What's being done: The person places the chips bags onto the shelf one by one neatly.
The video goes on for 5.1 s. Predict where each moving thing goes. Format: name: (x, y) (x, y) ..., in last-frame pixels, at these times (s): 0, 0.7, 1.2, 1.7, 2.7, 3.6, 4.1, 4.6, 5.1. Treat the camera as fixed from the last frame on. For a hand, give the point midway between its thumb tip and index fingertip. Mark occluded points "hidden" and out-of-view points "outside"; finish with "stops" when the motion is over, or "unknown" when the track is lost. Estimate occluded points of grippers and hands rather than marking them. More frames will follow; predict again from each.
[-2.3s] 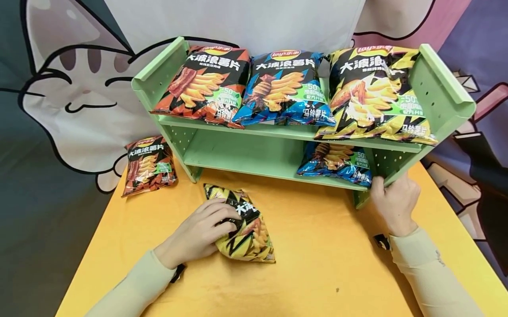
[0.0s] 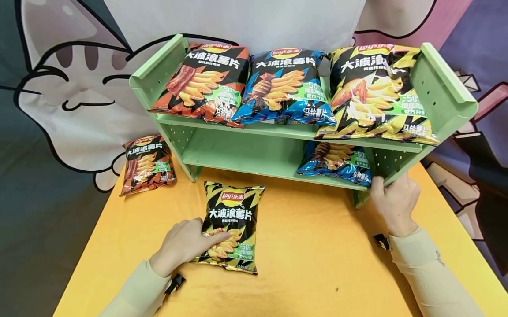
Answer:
small yellow chips bag: (229, 226) (231, 227) (230, 218) (246, 166) (278, 152) stops
left hand: (215, 237) (216, 234) (216, 223) (227, 174) (264, 141) (258, 144) (215, 151) (147, 161) (124, 159)

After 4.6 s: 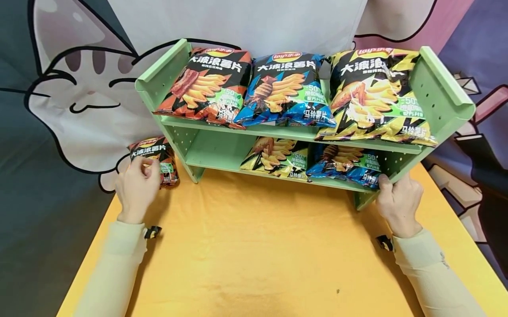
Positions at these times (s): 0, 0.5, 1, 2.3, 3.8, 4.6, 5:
small red chips bag: (152, 164) (151, 164) (153, 165) (141, 175) (189, 198) (216, 149) (218, 149)
left hand: (151, 162) (128, 160) (137, 165) (126, 187) (175, 193) (206, 137) (209, 136)

